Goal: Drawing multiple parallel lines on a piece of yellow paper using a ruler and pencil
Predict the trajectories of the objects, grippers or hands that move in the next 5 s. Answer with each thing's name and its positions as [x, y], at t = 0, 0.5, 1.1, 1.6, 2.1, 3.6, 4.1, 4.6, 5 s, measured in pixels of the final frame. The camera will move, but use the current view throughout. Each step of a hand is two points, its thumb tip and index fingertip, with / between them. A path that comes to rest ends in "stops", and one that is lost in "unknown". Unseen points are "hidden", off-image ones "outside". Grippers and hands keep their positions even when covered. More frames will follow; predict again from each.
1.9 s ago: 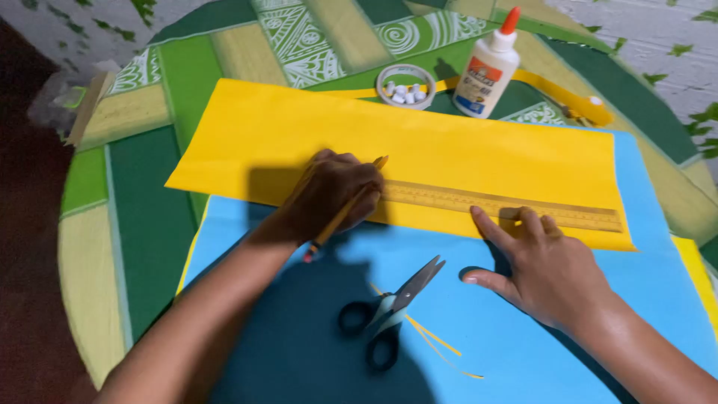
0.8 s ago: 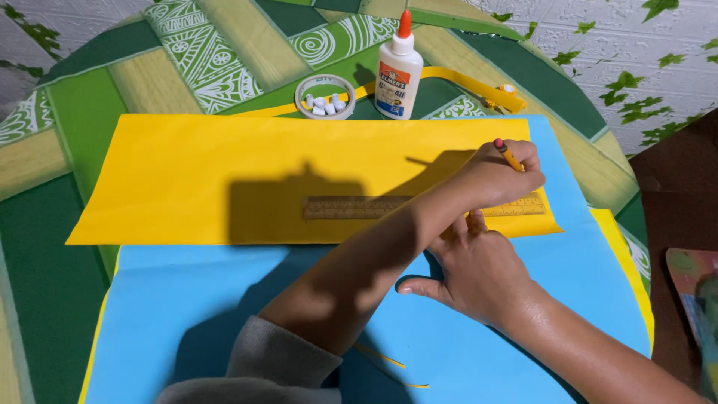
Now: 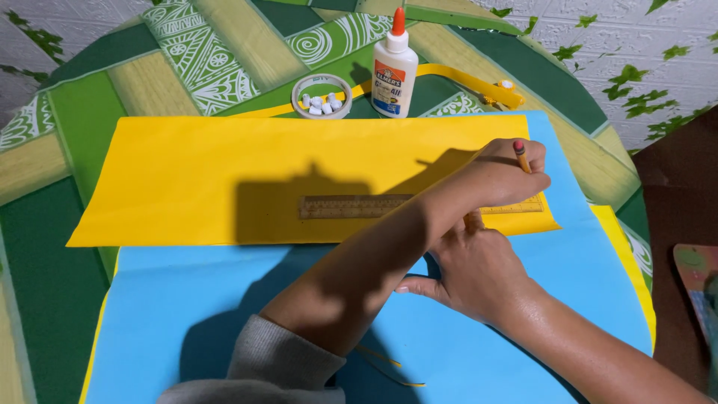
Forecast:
yellow pencil with pink eraser: [525, 165] [526, 168] [478, 149] [374, 146] [301, 150] [289, 149] [307, 148] [252, 162] [275, 221]
left hand: [537, 178]/[533, 183] [537, 181]/[534, 185] [484, 175]/[471, 179] [387, 179]/[378, 184] [312, 180]/[309, 186] [292, 179]/[283, 177] [299, 185]/[288, 169] [296, 152]/[300, 160] [284, 200]/[302, 180]
right hand: [391, 280]/[432, 236] [394, 276]/[437, 234] [395, 283]/[409, 219] [393, 283]/[407, 216] [402, 289]/[405, 213] [403, 290]/[407, 213] [405, 290]/[406, 213] [406, 290]/[407, 213] [416, 257]/[418, 199]

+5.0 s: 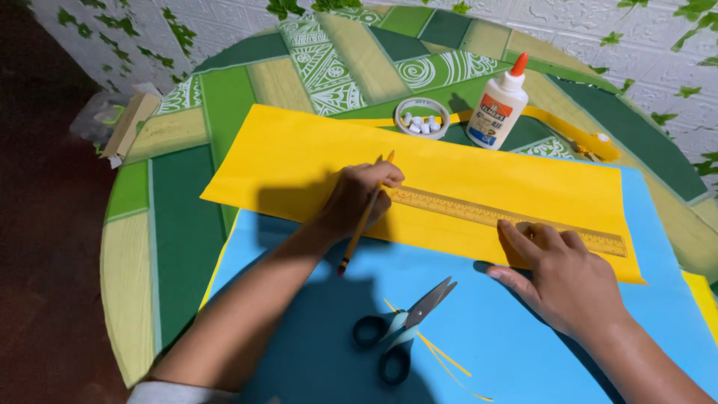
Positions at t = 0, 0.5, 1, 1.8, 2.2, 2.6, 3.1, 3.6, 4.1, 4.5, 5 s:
yellow pencil with pink eraser: [367, 213] [371, 217] [372, 219] [379, 231] [380, 237] [379, 238] [380, 239] [380, 238] [382, 236] [383, 239] [468, 168]
left hand: [380, 197]/[399, 183] [377, 199]/[398, 185] [377, 203]/[395, 190] [383, 205]/[395, 201] [395, 200]/[406, 199] [399, 199]/[405, 198] [401, 200]/[405, 200] [399, 201]/[406, 199] [396, 200]/[407, 198] [397, 206]/[406, 203] [515, 170]/[525, 158]
right hand: [491, 274]/[500, 223] [509, 249]/[511, 216] [508, 251]/[511, 217] [507, 252]/[510, 218] [506, 248]/[509, 218] [505, 249]/[510, 220] [506, 248]/[511, 219] [508, 250]/[511, 221] [490, 253]/[502, 215] [471, 254]/[483, 209] [465, 261]/[483, 212]

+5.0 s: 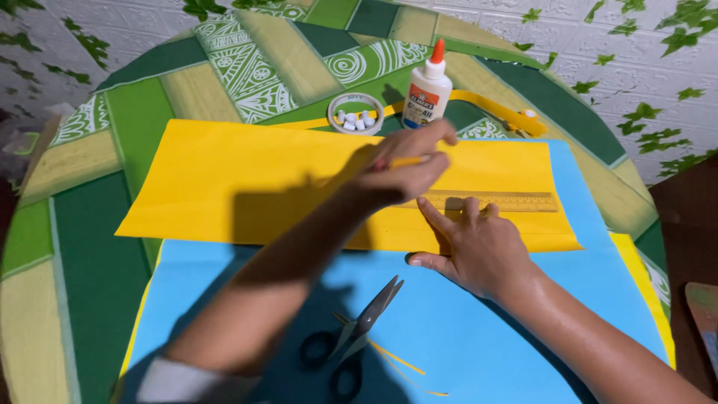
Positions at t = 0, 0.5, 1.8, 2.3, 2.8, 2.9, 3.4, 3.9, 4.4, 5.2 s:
yellow pencil with pink eraser: [402, 162] [547, 151] [559, 152] [551, 146] [497, 136] [482, 134] [400, 128] [347, 127] [331, 126] [331, 123]
left hand: [445, 159]/[454, 145] [552, 176]/[548, 179] [563, 179]/[559, 174] [532, 173]/[534, 169] [487, 173]/[479, 173] [475, 172]/[467, 168] [403, 171]/[399, 172] [358, 167]/[359, 168] [338, 166]/[331, 156] [335, 161]/[335, 157]
right hand: [411, 256]/[424, 203] [440, 245]/[466, 243] [451, 247]/[463, 249] [421, 241]/[463, 240] [409, 256]/[428, 208] [410, 256]/[429, 206] [409, 257]/[426, 204] [412, 257]/[426, 203] [413, 262]/[423, 200] [414, 262]/[423, 200]

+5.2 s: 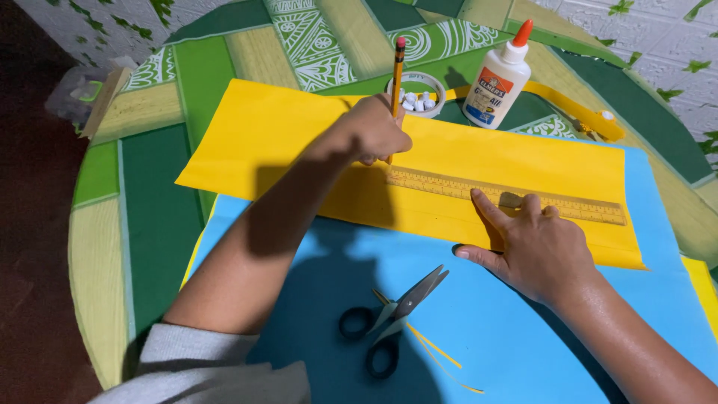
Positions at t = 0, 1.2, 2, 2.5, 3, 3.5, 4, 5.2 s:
yellow pencil with pink eraser: [395, 99] [356, 154] [370, 156] [371, 164] [383, 178] [383, 177] [383, 178] [365, 158]
transparent ruler: [506, 195] [499, 174] stops
left hand: [392, 140]/[393, 136] [380, 151]/[393, 129] [384, 151]/[395, 130] [388, 154]/[400, 137] [402, 151]/[401, 152] [401, 149]/[402, 150] [401, 149]/[402, 151] [386, 156]/[399, 140]
right hand: [458, 255]/[476, 193] [494, 217]/[501, 192] [493, 216]/[502, 183] [490, 215]/[501, 183] [490, 211]/[500, 185] [488, 211]/[500, 186] [490, 211]/[501, 186] [487, 217]/[497, 183]

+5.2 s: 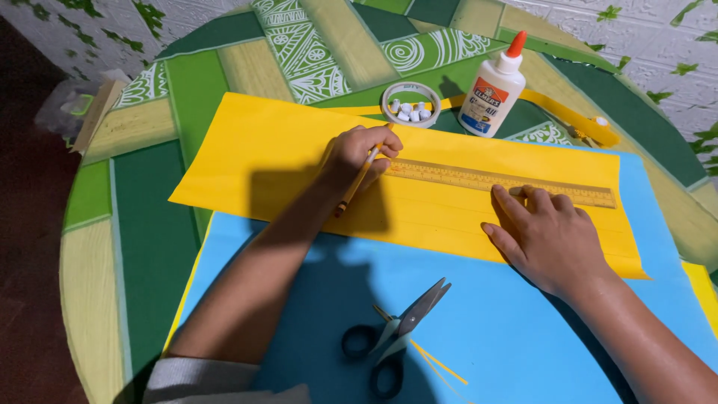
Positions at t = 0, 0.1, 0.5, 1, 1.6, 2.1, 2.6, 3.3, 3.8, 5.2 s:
yellow pencil with pink eraser: [363, 171] [364, 172] [364, 176] [480, 119] [601, 142] [600, 150] [613, 148] [624, 142] [557, 124] [406, 98]
left hand: [385, 168]/[397, 151] [380, 166]/[397, 152] [390, 165]/[396, 154] [518, 125]/[517, 136] [625, 168]/[617, 166] [620, 170]/[614, 168] [624, 173]/[620, 172] [616, 167]/[613, 152] [554, 160]/[548, 137] [406, 138]/[404, 140]
right hand: [488, 228]/[497, 192] [486, 227]/[496, 191] [476, 218]/[481, 190] [475, 221]/[481, 192] [504, 226]/[518, 235] [504, 225]/[515, 230] [495, 225]/[510, 229] [486, 220]/[510, 223] [477, 223]/[488, 199] [475, 224]/[480, 191]

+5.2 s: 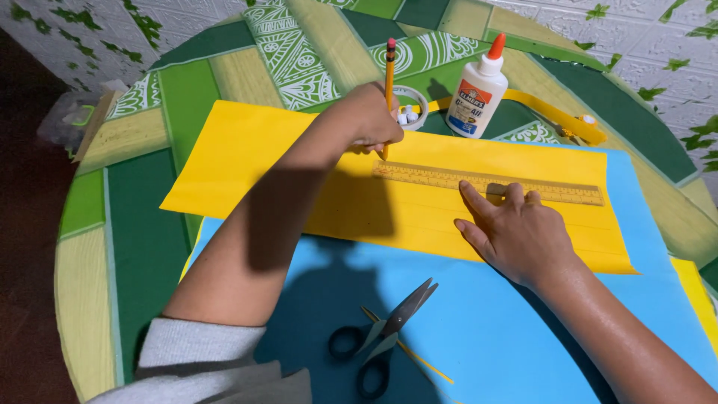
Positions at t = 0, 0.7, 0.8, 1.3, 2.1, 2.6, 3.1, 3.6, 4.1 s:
yellow pencil with pink eraser: [388, 99] [397, 105] [393, 106] [349, 265] [349, 288] [342, 285] [359, 206] [355, 202] [354, 201]
transparent ruler: [488, 183] [488, 184] [489, 181] [490, 183] [486, 204] [485, 195] [478, 190] stops
long yellow paper sheet: [402, 186] [402, 186] [402, 186] [402, 186] [390, 202] [381, 223] [370, 226] stops
left hand: [390, 137]/[388, 140] [393, 143]/[389, 138] [393, 140]/[389, 135] [371, 254]/[368, 236] [350, 285]/[374, 258] [363, 266]/[359, 257] [378, 191]/[372, 184] [371, 188]/[368, 180] [374, 184]/[367, 176]
right hand: [459, 221]/[466, 188] [460, 220]/[466, 188] [460, 221]/[467, 188] [459, 221]/[468, 187] [464, 243]/[469, 212] [463, 239]/[472, 203] [461, 238]/[473, 200] stops

